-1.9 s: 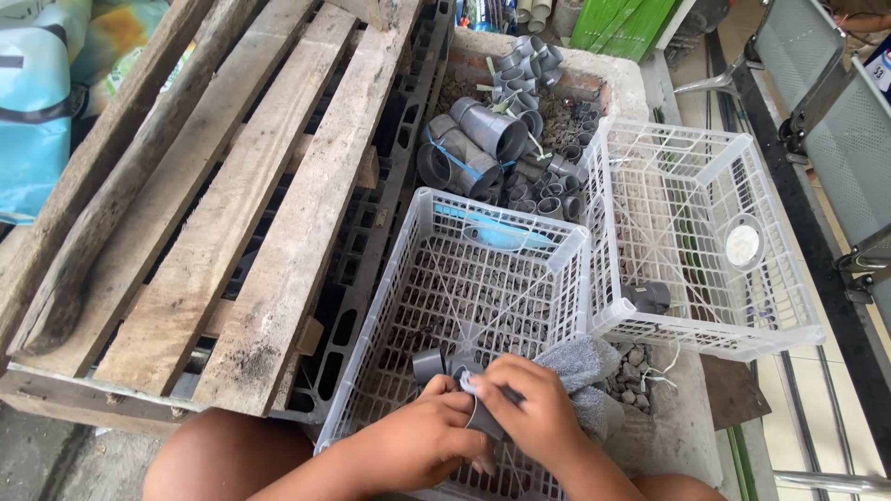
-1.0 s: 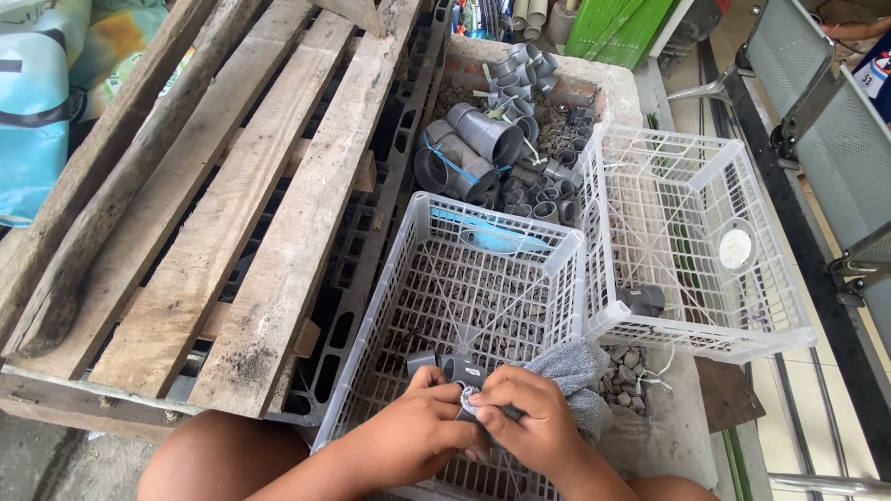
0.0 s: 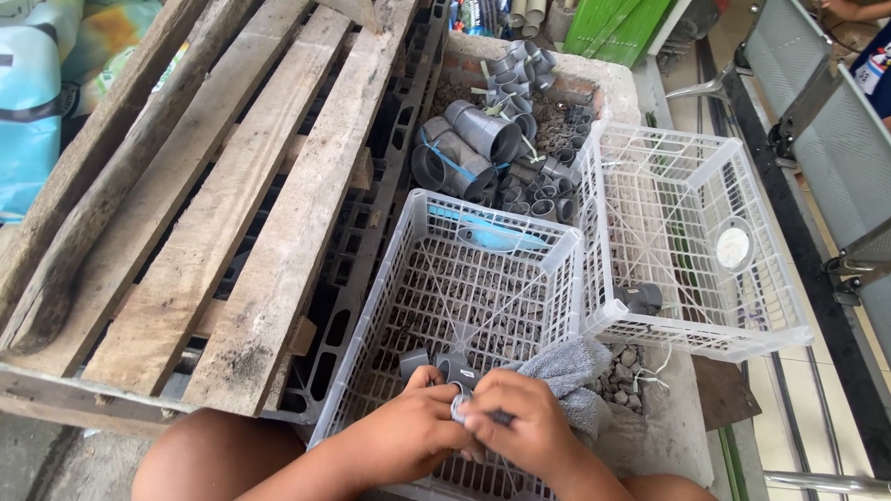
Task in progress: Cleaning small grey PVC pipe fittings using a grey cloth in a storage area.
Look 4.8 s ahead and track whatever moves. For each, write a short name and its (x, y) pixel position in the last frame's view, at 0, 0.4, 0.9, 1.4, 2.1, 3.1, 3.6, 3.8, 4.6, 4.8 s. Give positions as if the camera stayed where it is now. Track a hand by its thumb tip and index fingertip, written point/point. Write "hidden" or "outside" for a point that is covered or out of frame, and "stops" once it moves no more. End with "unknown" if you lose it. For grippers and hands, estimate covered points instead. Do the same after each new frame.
small grey PVC pipe fitting: (471, 417) (475, 413) (470, 422) (472, 421) (468, 408) (464, 393) (465, 416) (471, 404) (471, 408) (467, 416)
left hand: (462, 442)/(473, 461) (454, 441)/(474, 470) (450, 444)/(471, 468) (454, 446)/(473, 466) (460, 435)/(475, 461) (448, 414)/(474, 438) (457, 432)/(476, 458) (447, 431)/(474, 460) (456, 435)/(471, 461) (454, 437)/(472, 462)
right hand: (466, 422)/(461, 413) (468, 382)/(472, 390) (468, 410)/(470, 417) (469, 419)/(461, 413) (482, 394)/(463, 378) (480, 395)/(464, 376) (475, 424)/(457, 405) (475, 389)/(464, 371) (466, 385)/(469, 394) (467, 411)/(457, 399)

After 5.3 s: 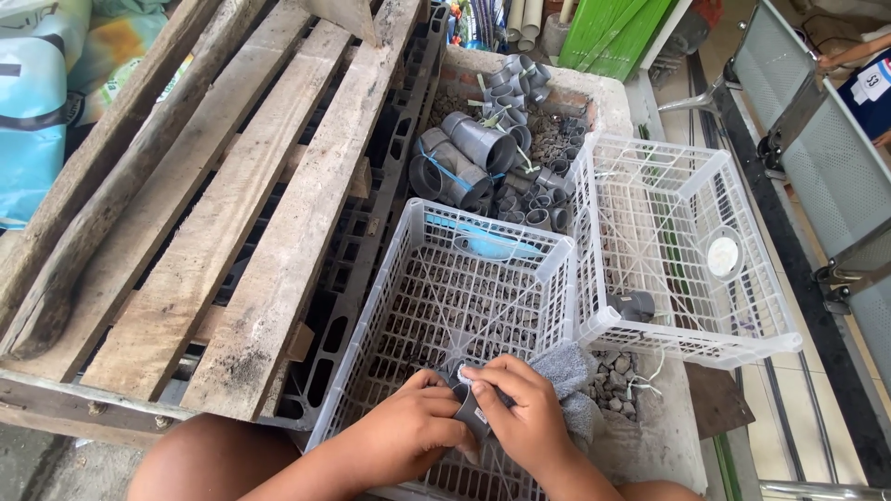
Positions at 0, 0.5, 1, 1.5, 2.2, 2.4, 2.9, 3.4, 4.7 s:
small grey PVC pipe fitting: (469, 406) (459, 391) (458, 387) (460, 388) (461, 403) (466, 406) (467, 405) (472, 411) (461, 414)
left hand: (450, 433)/(471, 461) (449, 421)/(468, 439) (444, 414)/(463, 432) (450, 417)/(469, 437) (445, 432)/(469, 448) (446, 438)/(471, 461) (437, 433)/(469, 459) (448, 430)/(473, 466) (476, 442)/(479, 444)
right hand: (474, 384)/(464, 367) (469, 408)/(465, 397) (472, 413)/(471, 405) (473, 397)/(471, 391) (464, 418)/(461, 412) (467, 402)/(466, 402) (475, 382)/(467, 375) (486, 387)/(465, 377) (480, 401)/(458, 382)

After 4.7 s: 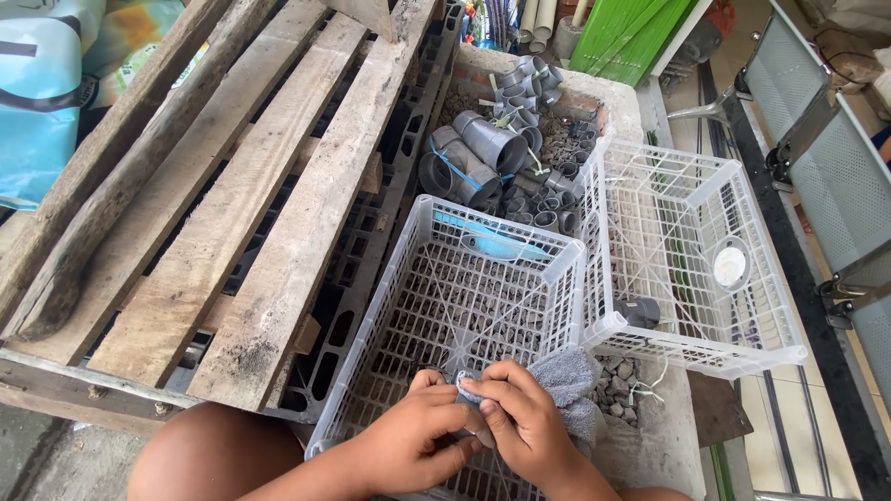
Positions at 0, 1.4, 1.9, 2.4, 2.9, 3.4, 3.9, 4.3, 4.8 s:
small grey PVC pipe fitting: (466, 415) (452, 400) (450, 399) (453, 397) (453, 402) (452, 407) (452, 397) (452, 407) (452, 405)
left hand: (480, 443)/(484, 445) (438, 385)/(445, 375) (444, 391)/(451, 376) (443, 392)/(451, 376) (443, 390)/(453, 373) stops
right hand: (486, 402)/(463, 382) (461, 411)/(462, 416) (461, 426)/(454, 418) (456, 437)/(453, 427) (464, 411)/(469, 418) (462, 405)/(462, 385) (458, 423)/(454, 410) (466, 398)/(458, 386) (461, 403)/(458, 394)

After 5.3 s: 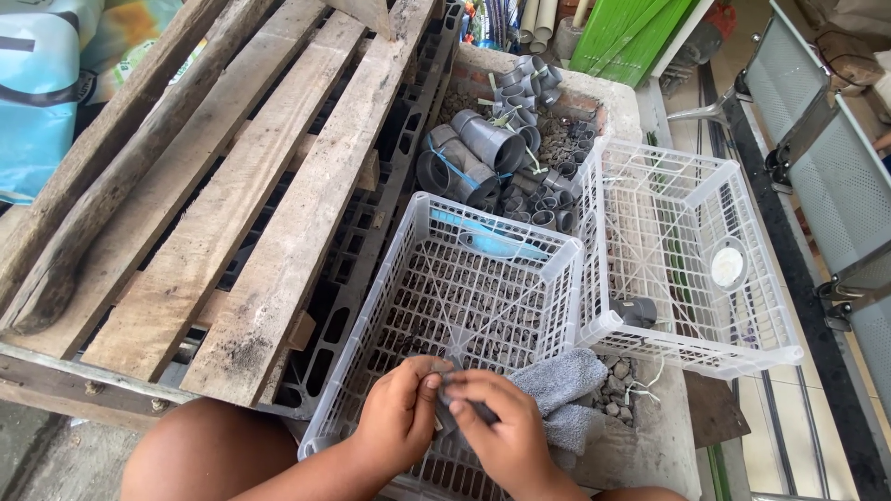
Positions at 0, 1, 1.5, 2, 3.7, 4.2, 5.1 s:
grey cloth: (558, 397) (558, 397) (519, 398) (521, 407) hidden (583, 416) (549, 417)
left hand: (434, 381)/(442, 369) (439, 391)/(446, 375) (429, 381)/(437, 359) (426, 377)/(434, 359) (429, 381)/(440, 367) (431, 382)/(442, 368) (427, 380)/(432, 351)
right hand: (453, 403)/(447, 393) (456, 397)/(451, 391) (552, 344)/(550, 354) (542, 352)/(541, 356) unknown

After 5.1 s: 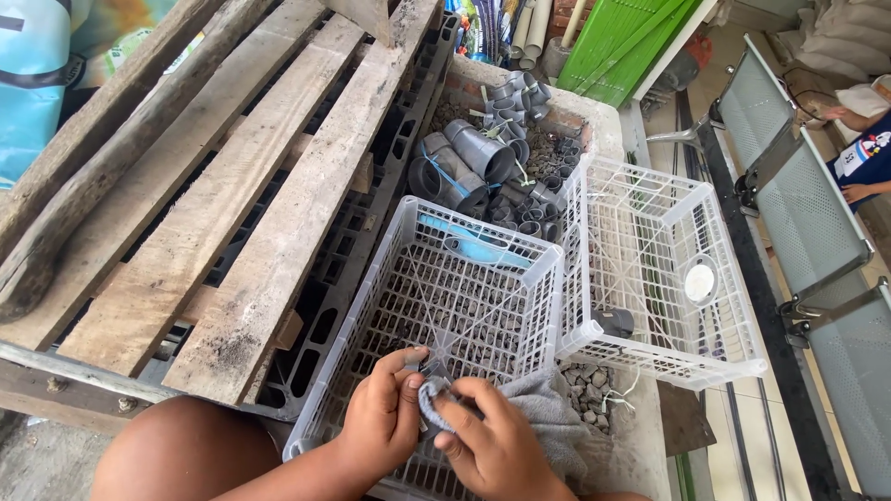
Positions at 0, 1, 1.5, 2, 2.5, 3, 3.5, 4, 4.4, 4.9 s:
small grey PVC pipe fitting: (429, 390) (427, 398) (429, 398) (428, 391) (432, 392) (432, 378) (408, 390) (404, 401) (403, 400) (422, 383)
grey cloth: (536, 420) (543, 422) (543, 422) (543, 421) (547, 422) (540, 407) (515, 427) (463, 444) (512, 438) (520, 421)
left hand: (417, 382)/(423, 354) (416, 395)/(424, 349) (417, 401)/(429, 357) (415, 382)/(424, 345) (415, 377)/(422, 345) (418, 369)/(430, 336) (393, 367)/(412, 334) (394, 371)/(411, 344) (392, 370)/(403, 349) (410, 367)/(422, 349)
right hand: (440, 441)/(436, 397) (447, 413)/(436, 388) (446, 413)/(438, 388) (447, 403)/(441, 397) (445, 414)/(436, 389) (443, 402)/(435, 382) (411, 406)/(410, 387) (434, 382)/(436, 377) (414, 418)/(431, 380) (422, 434)/(420, 405)

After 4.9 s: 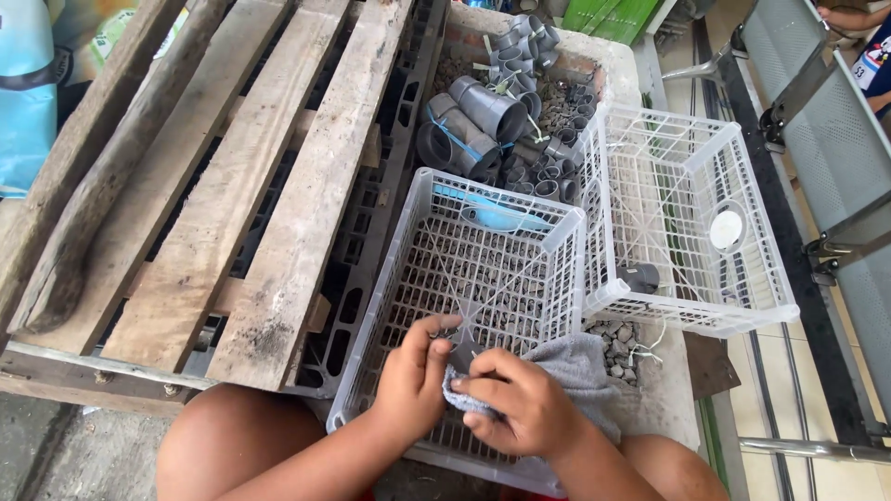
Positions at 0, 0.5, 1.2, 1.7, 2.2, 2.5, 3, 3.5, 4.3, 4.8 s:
left hand: (446, 341)/(455, 321) (443, 357)/(447, 324) (453, 364)/(455, 326) (452, 364)/(455, 324) (452, 353)/(456, 320) stops
right hand: (470, 408)/(462, 379) (461, 384)/(458, 367) (472, 377)/(474, 379) (479, 373)/(477, 373) (475, 383)/(471, 374) (475, 375)/(477, 374) stops

